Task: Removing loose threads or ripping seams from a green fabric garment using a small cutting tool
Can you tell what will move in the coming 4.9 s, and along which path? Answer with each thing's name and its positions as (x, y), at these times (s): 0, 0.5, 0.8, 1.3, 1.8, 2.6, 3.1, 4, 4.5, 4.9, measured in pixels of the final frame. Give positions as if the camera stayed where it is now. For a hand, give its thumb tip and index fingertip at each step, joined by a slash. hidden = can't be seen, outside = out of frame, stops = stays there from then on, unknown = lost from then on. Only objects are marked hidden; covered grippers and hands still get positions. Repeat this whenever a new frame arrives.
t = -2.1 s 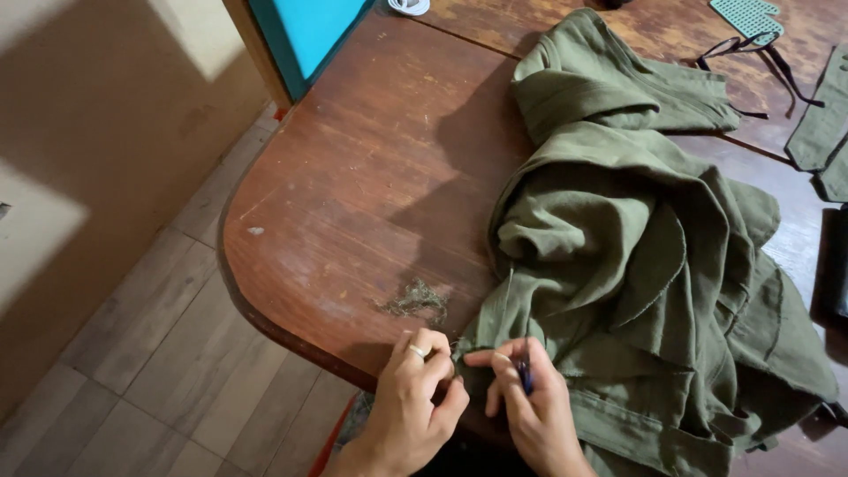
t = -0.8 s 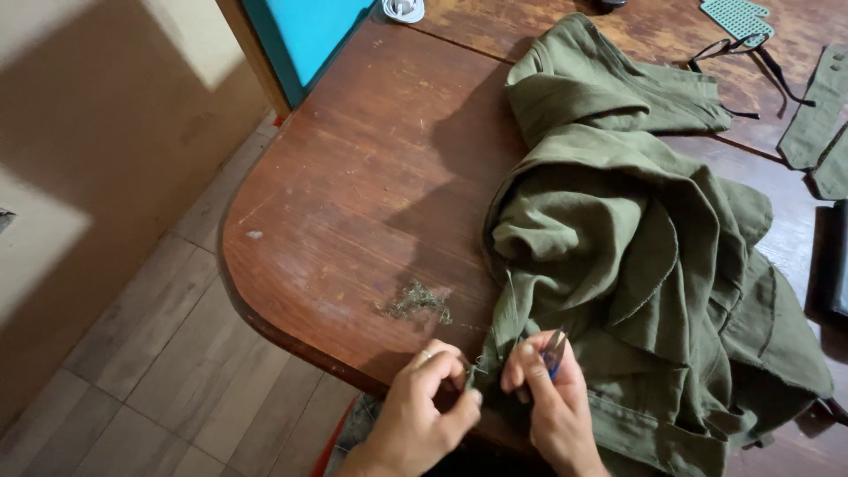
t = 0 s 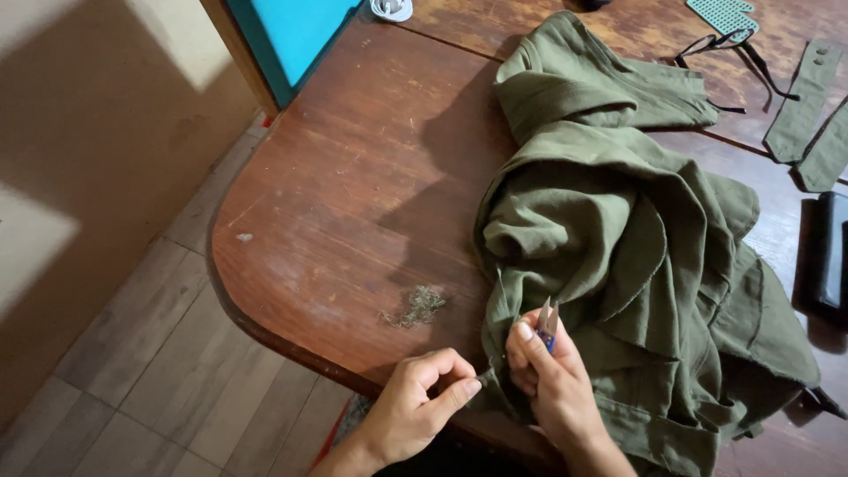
blue thread snips: (545, 335) (589, 336) (538, 392) (526, 367) (521, 376) (507, 389) (521, 369) (425, 272) (475, 374) (497, 373)
left hand: (479, 381)/(470, 391) (457, 371)/(450, 384) (462, 387)/(453, 385) (470, 393)/(465, 390) (460, 377)/(459, 390) (450, 377)/(433, 403) (438, 379)/(430, 398) stops
right hand: (521, 329)/(523, 334) (557, 328)/(556, 335) (483, 418)/(499, 393) (489, 365)/(498, 380) (486, 369)/(480, 382) (468, 394)/(462, 389) (485, 376)/(476, 369) (404, 286)/(437, 272) (464, 382)/(480, 394) (462, 385)/(480, 368)

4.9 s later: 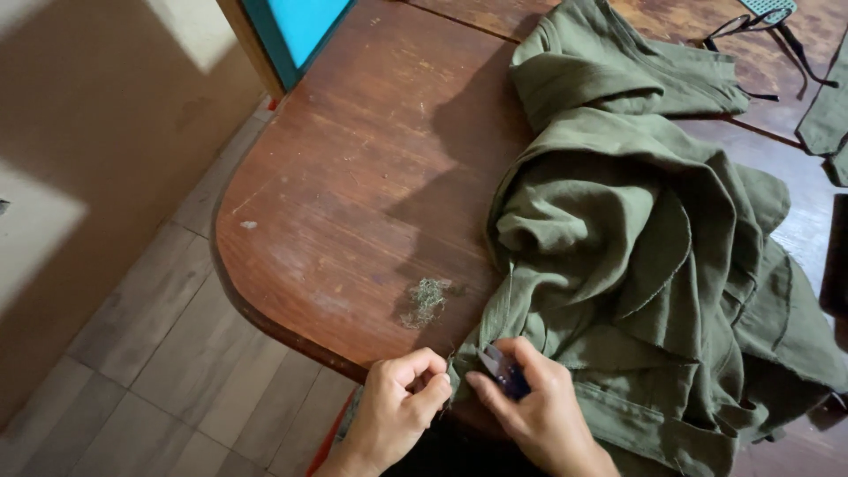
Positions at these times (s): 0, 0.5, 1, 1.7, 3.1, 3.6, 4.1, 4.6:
blue thread snips: (506, 372) (518, 367) (545, 367) (555, 361) (581, 394) (557, 395) (540, 373) (534, 375)
left hand: (446, 380)/(440, 398) (473, 368)/(462, 363) (501, 342)/(508, 323) (493, 344)/(494, 342) (511, 372)/(508, 374) (507, 364)/(510, 365) (505, 356)/(500, 357) (505, 355)/(496, 359)
right hand: (469, 383)/(489, 366) (484, 365)/(504, 375) (516, 361)/(529, 367) (521, 350)/(535, 366) (537, 375)/(543, 376) (510, 391)/(527, 378) (528, 382)/(536, 381) (526, 383)/(541, 380)

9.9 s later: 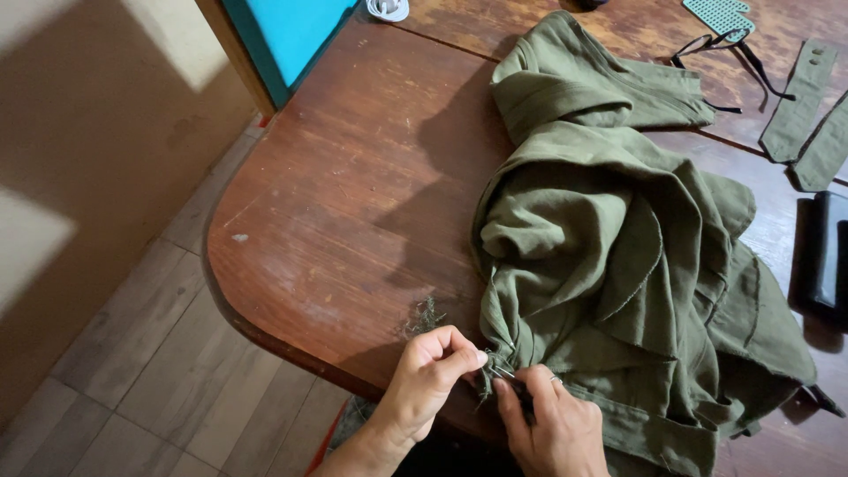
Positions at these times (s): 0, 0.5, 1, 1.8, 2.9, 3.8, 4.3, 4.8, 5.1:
blue thread snips: (511, 379) (510, 376) (510, 376) (507, 376) (511, 375) (514, 377) (513, 376) (514, 374) (523, 364)
right hand: (502, 384)/(520, 381) (499, 385)/(517, 381) (500, 383)/(517, 381) (499, 379)/(514, 378) (499, 385)/(510, 379) (497, 383)/(505, 391) (498, 383)/(505, 383) (499, 380)/(507, 388) (523, 361)/(525, 388)

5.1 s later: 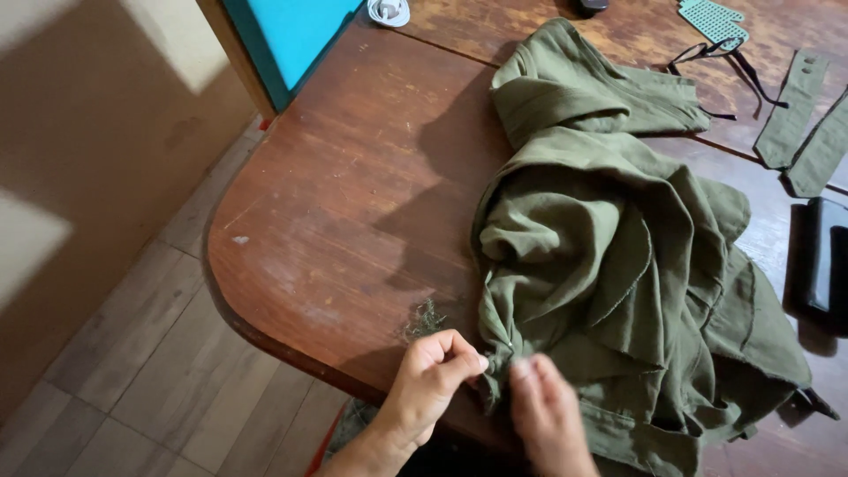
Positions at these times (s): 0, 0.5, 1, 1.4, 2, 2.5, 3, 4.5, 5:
blue thread snips: (522, 367) (528, 382) (537, 371) (538, 367) (537, 378) (533, 380) (529, 380) (515, 371) (593, 336)
left hand: (483, 361)/(475, 369) (487, 360)/(481, 365) (485, 372)/(480, 360) (500, 373)/(492, 349) (506, 376)/(508, 349) (500, 376)/(505, 348) (499, 376)/(503, 347) (504, 372)/(496, 353) (498, 368)/(490, 342)
right hand: (522, 364)/(524, 390) (479, 389)/(511, 389) (506, 362)/(512, 374) (514, 360)/(521, 366) (528, 385)/(538, 387) (524, 386)/(536, 387) (520, 387)/(532, 388) (517, 378)/(516, 397) (574, 346)/(575, 361)

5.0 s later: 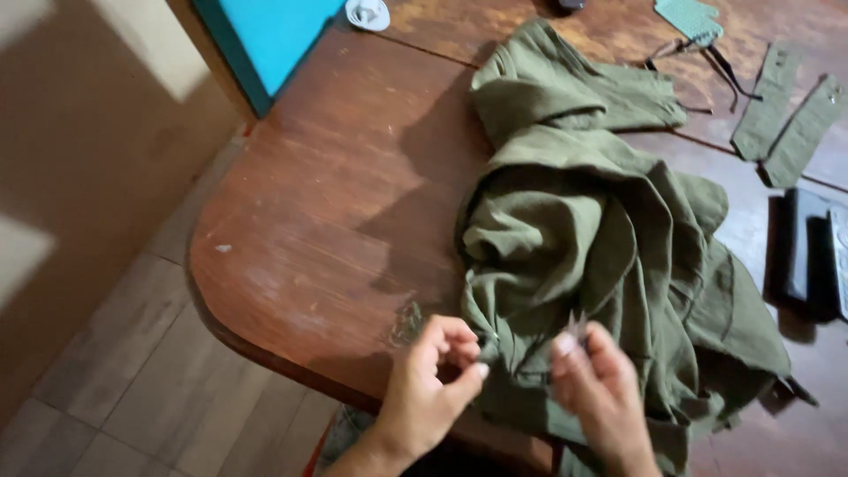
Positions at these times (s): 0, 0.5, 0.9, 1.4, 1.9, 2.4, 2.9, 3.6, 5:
blue thread snips: (578, 335) (544, 376) (539, 376) (539, 375) (541, 375) (550, 364) (537, 421) (618, 438) (530, 387)
left hand: (484, 370)/(475, 344) (492, 373)/(490, 355) (493, 374)/(498, 363) (492, 375)/(499, 366) (493, 374)/(497, 361) (496, 384)/(496, 352) (493, 374)/(491, 347) (483, 374)/(482, 348) (467, 398)/(473, 380)
right hand: (559, 346)/(561, 360) (503, 380)/(522, 379) (508, 377)/(520, 388) (511, 377)/(518, 388) (515, 382)/(523, 387) (526, 360)/(532, 367) (508, 417)/(520, 417) (580, 420)/(591, 431) (487, 393)/(506, 388)

